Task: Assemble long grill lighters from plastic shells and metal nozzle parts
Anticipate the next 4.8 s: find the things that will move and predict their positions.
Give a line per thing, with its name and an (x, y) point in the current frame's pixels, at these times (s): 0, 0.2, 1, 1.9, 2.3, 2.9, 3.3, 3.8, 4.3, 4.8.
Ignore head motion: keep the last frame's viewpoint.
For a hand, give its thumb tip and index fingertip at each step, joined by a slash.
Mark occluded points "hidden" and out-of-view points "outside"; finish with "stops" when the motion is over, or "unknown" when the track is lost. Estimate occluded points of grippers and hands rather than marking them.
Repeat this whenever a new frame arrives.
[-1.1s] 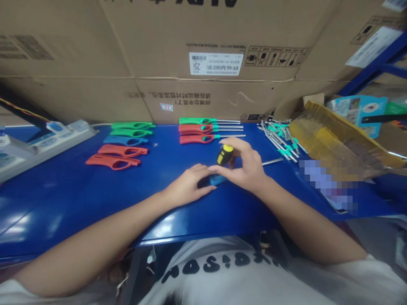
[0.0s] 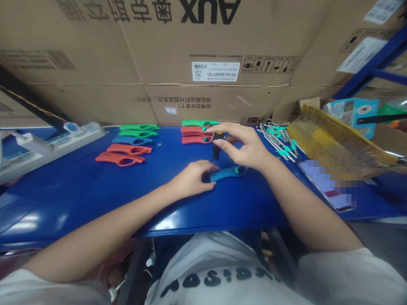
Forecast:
blue grill lighter: (226, 173) (226, 172) (222, 173) (220, 174) (220, 174) (220, 174) (220, 174) (220, 174) (216, 175) (215, 176)
left hand: (214, 182)/(220, 173) (210, 180)/(219, 170) (211, 184)/(220, 171) (211, 184)/(209, 173) (212, 184)/(205, 176) stops
right hand: (215, 143)/(208, 132) (217, 148)/(207, 138) (219, 142)/(203, 131) (210, 154)/(205, 141) (210, 153)/(203, 142) (221, 147)/(204, 137) (219, 148)/(203, 135) (217, 148)/(202, 136) (208, 158)/(204, 145) (207, 162)/(204, 146)

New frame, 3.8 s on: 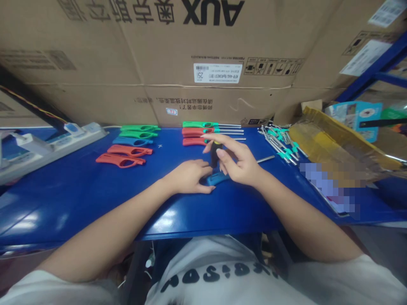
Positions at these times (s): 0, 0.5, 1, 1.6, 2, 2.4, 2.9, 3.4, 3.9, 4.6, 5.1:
black and yellow screwdriver: (215, 156) (219, 159) (219, 161) (216, 150) (219, 153) (216, 154) (224, 156) (215, 156) (216, 158) (215, 157) (221, 158)
right hand: (219, 153)/(204, 141) (210, 162)/(206, 150) (208, 166)/(205, 150) (217, 152)/(207, 139) (215, 154)/(210, 146) (214, 157)/(208, 148) (212, 160)/(210, 148) (218, 154)/(202, 147) (216, 155)/(208, 151) (217, 157)/(204, 147) (208, 165)/(204, 153)

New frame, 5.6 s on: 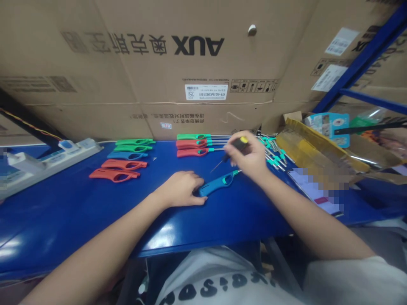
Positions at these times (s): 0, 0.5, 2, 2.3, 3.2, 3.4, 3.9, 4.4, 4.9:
black and yellow screwdriver: (237, 147) (258, 139) hidden hidden hidden hidden hidden hidden (252, 153)
blue grill lighter: (218, 184) (216, 182) (200, 148) (200, 148) (202, 147) (202, 147) (194, 149) stops
red plastic shell half: (114, 175) (114, 175) (114, 175) (114, 175) (114, 175) (114, 175) (114, 175) (149, 182) (182, 189)
left hand: (205, 199)/(196, 193) (205, 193)/(196, 183) (192, 152)/(194, 147) (190, 152)/(192, 148) (195, 154)/(201, 151) (196, 154)/(201, 151) (183, 154)/(186, 147) unknown
right hand: (225, 145)/(230, 143) (253, 139)/(250, 138) (247, 154)/(245, 149) (247, 154)/(246, 149) (246, 155)/(244, 150) (246, 155)/(244, 150) (247, 143)/(245, 136) (238, 147)/(234, 146) (213, 179)/(208, 180)

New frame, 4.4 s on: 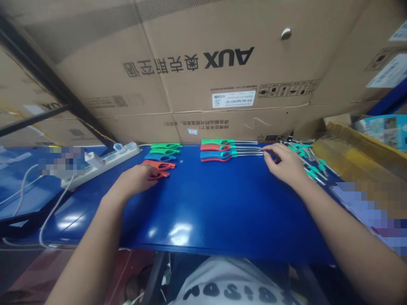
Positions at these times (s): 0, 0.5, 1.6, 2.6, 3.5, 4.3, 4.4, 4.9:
red plastic shell half: (176, 182) (206, 192) (231, 184) (231, 181) (226, 176) (226, 174) (226, 174) (228, 171)
right hand: (266, 154)/(261, 152) (237, 185)/(231, 185) (248, 191)/(250, 189) (241, 187)/(239, 182) (242, 187)/(241, 182) (238, 183)/(239, 181) (237, 183)/(239, 181) (276, 151)/(273, 149)

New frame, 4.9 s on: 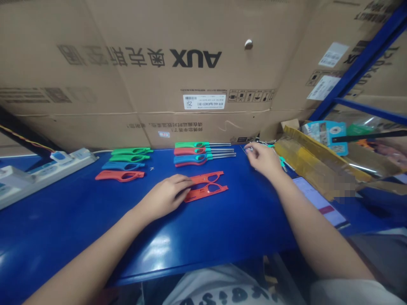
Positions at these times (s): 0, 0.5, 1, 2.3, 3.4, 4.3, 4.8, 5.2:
metal nozzle with green collar and wires: hidden hidden (264, 153) (218, 173) (218, 178) (220, 191) (223, 193) (219, 195)
left hand: (189, 190)/(197, 186) (196, 199)/(201, 192) (194, 197)/(198, 192) (188, 201)/(190, 193) (192, 191)/(191, 189) (195, 194)/(199, 192) stops
right hand: (247, 153)/(244, 151) (261, 162)/(260, 161) (262, 155)/(263, 155) (221, 176)/(211, 168) (222, 182)/(213, 178) (221, 191)/(220, 194) (222, 194)/(220, 199) (224, 195)/(226, 202)

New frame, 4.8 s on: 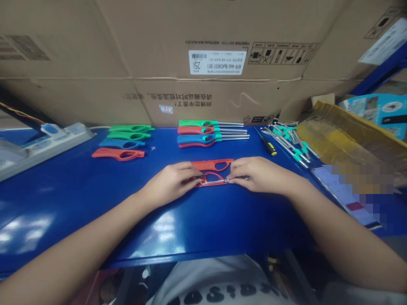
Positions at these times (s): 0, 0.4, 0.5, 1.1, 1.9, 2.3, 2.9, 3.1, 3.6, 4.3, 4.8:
left hand: (200, 180)/(204, 179) (201, 180)/(204, 179) (201, 179)/(205, 179) (201, 178)/(203, 178) (202, 179)/(204, 179) (203, 179)/(204, 179) (200, 180)/(204, 180) (197, 180)/(203, 181) (199, 183)/(204, 184) (196, 191)/(201, 182) (202, 186)/(205, 185)
right hand: (232, 180)/(229, 185) (234, 181)/(235, 188) (234, 184)/(235, 191) (219, 186)/(215, 182) (216, 185)/(216, 184) (217, 186)/(215, 184) (217, 177)/(218, 178) (216, 178)/(218, 179) (218, 183)/(216, 184) (219, 185)/(217, 186) (234, 178)/(234, 181)

